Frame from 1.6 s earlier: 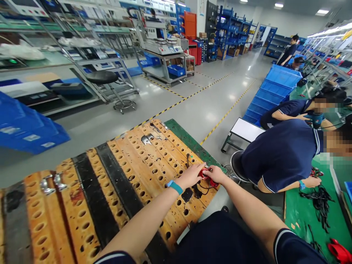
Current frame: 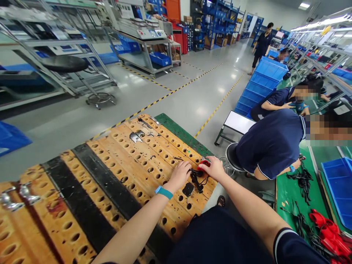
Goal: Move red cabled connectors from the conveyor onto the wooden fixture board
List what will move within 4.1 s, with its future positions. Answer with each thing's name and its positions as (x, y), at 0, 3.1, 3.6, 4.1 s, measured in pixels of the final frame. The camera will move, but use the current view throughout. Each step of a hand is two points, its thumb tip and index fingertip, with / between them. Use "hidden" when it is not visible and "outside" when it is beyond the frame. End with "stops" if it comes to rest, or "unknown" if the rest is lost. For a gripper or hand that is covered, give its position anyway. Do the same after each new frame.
red connectors with black cables: hidden (301, 192) (328, 208) outside
right hand: (202, 165)/(206, 160) (300, 193)/(304, 191) unknown

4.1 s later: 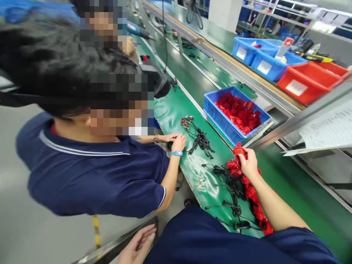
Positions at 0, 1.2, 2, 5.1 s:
red connectors with black cables: (240, 155) hidden outside hidden

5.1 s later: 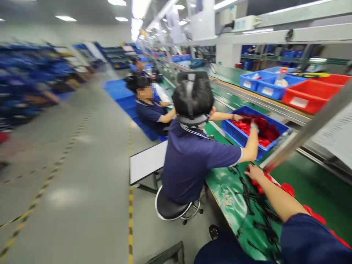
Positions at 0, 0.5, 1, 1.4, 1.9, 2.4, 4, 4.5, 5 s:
red connectors with black cables: (254, 176) (246, 172) (243, 173) (245, 175) (257, 170) (300, 170) hidden outside outside
right hand: (245, 171)/(248, 166) (242, 171)/(246, 169) (239, 172)/(243, 168) (241, 173)/(246, 168) (254, 171)/(258, 165) (291, 174)/(309, 166) unknown

